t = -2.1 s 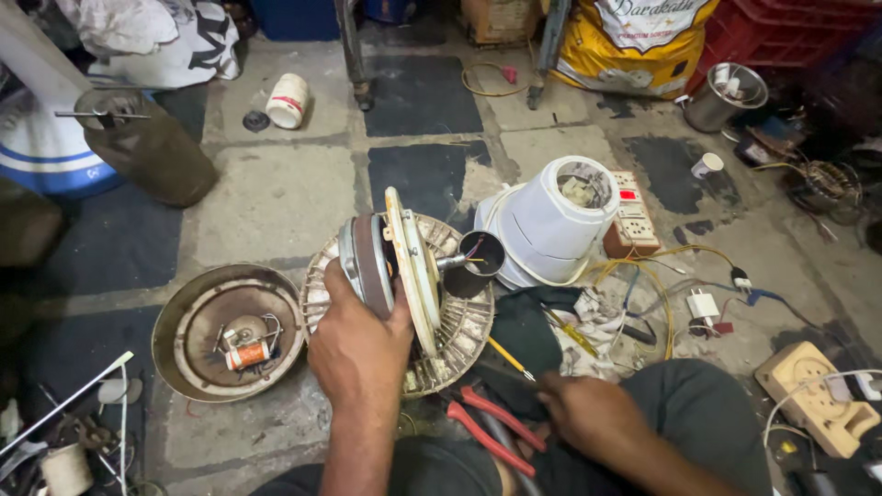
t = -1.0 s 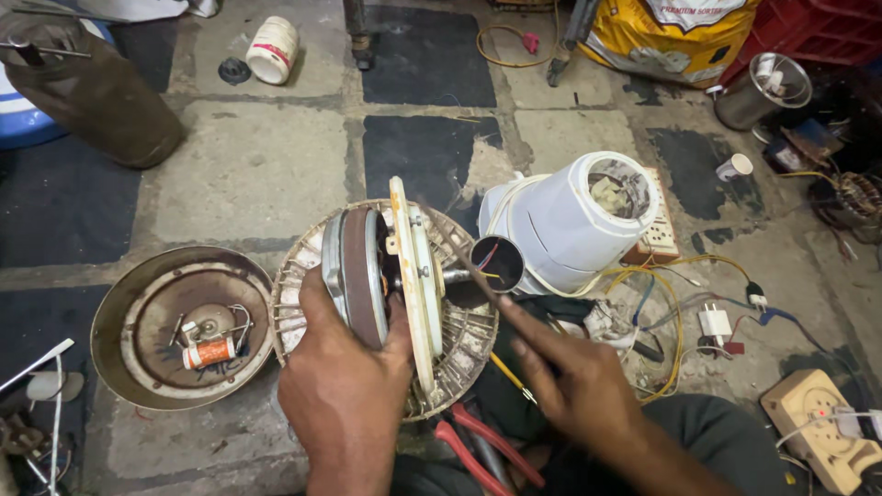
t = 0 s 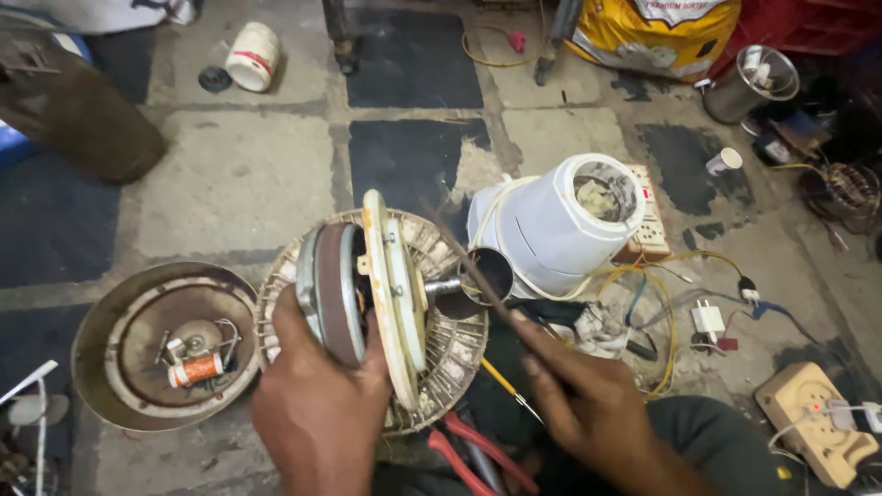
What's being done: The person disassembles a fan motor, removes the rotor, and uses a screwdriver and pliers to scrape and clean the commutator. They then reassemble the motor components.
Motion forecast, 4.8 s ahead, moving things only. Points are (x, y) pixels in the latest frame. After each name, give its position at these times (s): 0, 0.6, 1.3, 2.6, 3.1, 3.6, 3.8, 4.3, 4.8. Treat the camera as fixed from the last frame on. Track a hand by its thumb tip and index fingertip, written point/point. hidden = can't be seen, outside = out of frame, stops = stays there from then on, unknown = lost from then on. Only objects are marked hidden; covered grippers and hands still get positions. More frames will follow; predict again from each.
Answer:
cream round motor cover plate: (394, 296) (390, 290) (390, 290) hidden hidden hidden (408, 283) stops
fan motor stator and rotor assembly: (335, 292) (331, 287) (331, 291) hidden hidden hidden (350, 287) stops
long metal file: (473, 271) (436, 258) (433, 249) hidden hidden hidden (487, 268) (471, 275) (518, 257)
right hand: (541, 374)/(534, 331) (495, 349)/(478, 292) (483, 345)/(472, 290) unknown

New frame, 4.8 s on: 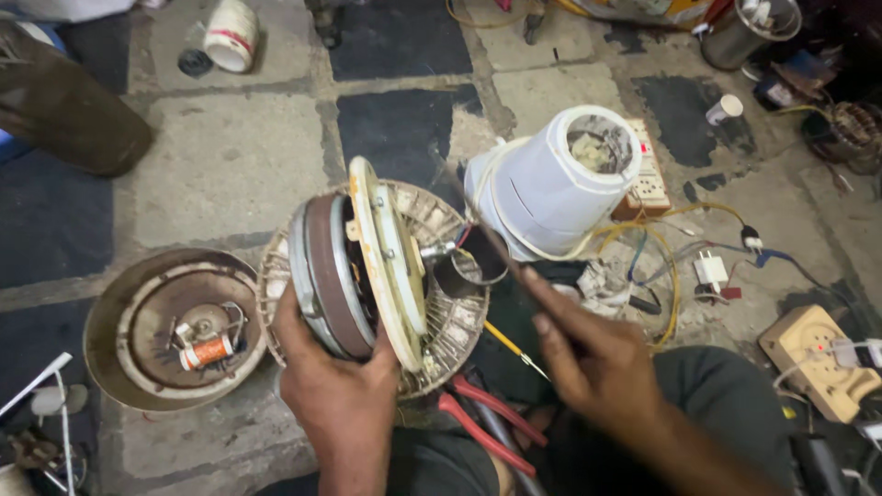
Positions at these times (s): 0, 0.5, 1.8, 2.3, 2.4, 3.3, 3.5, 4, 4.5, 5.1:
cream round motor cover plate: (387, 262) (387, 267) (396, 280) (385, 269) (387, 269) (384, 265) (387, 271) (378, 266) (383, 262) (394, 272)
long metal file: (485, 230) (436, 209) (490, 221) (456, 261) (458, 260) (423, 230) (433, 247) (430, 243) (454, 245) (432, 238)
left hand: (388, 317)/(291, 282) (393, 320)/(290, 284) (387, 308)/(302, 276) (381, 297)/(312, 274) (382, 296)/(310, 273) (390, 303)/(316, 275) (390, 301)/(312, 274) (390, 299)/(313, 272) (370, 290)/(304, 274) (377, 293)/(314, 273)
right hand: (534, 319)/(523, 269) (483, 292)/(467, 239) (499, 277)/(500, 257) (516, 346)/(504, 299) (513, 341)/(498, 295) (487, 307)/(461, 253) (491, 312)/(465, 258) (491, 324)/(469, 276) (509, 318)/(497, 275) (479, 303)/(461, 254)

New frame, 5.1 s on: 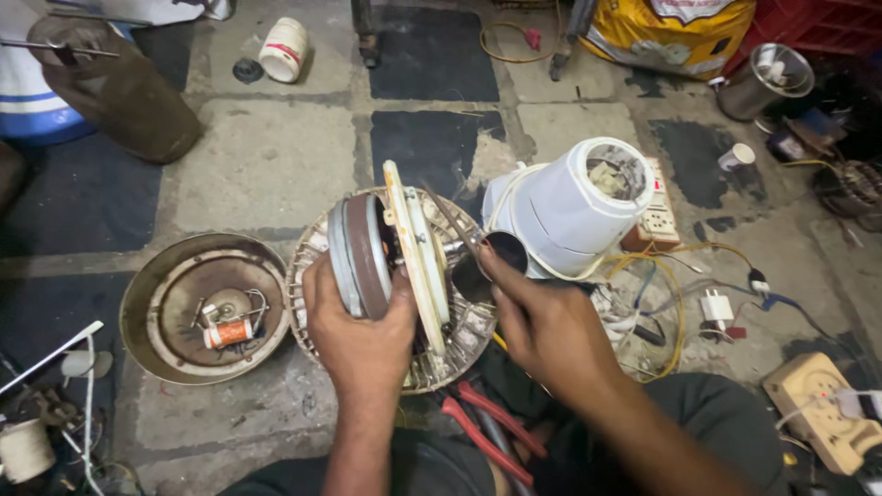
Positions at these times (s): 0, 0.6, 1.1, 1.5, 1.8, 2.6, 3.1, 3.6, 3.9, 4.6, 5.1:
cream round motor cover plate: (418, 256) (409, 255) (396, 263) (386, 268) (346, 264) (371, 283) (371, 275) (348, 242) (376, 86) (455, 442) (488, 475)
fan motor stator and rotor assembly: (360, 256) (352, 251) (334, 261) (319, 268) (266, 293) hidden hidden hidden (364, 335) stops
long metal file: (456, 227) (491, 246) (527, 278) hidden hidden hidden hidden hidden hidden hidden hidden
left hand: (400, 274)/(342, 249) (394, 272)/(338, 246) (385, 286)/(333, 248) (361, 292)/(327, 251) (301, 287)/(298, 252) (261, 290)/(296, 262) (269, 283)/(273, 273) (213, 251)/(256, 213) (68, 206)/(162, 134) (381, 476)/(400, 422) outside/(440, 448)
right hand: (496, 293)/(482, 245) (525, 311)/(516, 264) (544, 349)/(545, 312) (508, 354)/(518, 315) (416, 252)/(421, 234) (397, 230)/(399, 223) (393, 197)/(427, 219) (388, 125)/(379, 155) outside outside/(611, 468) outside/(517, 466)

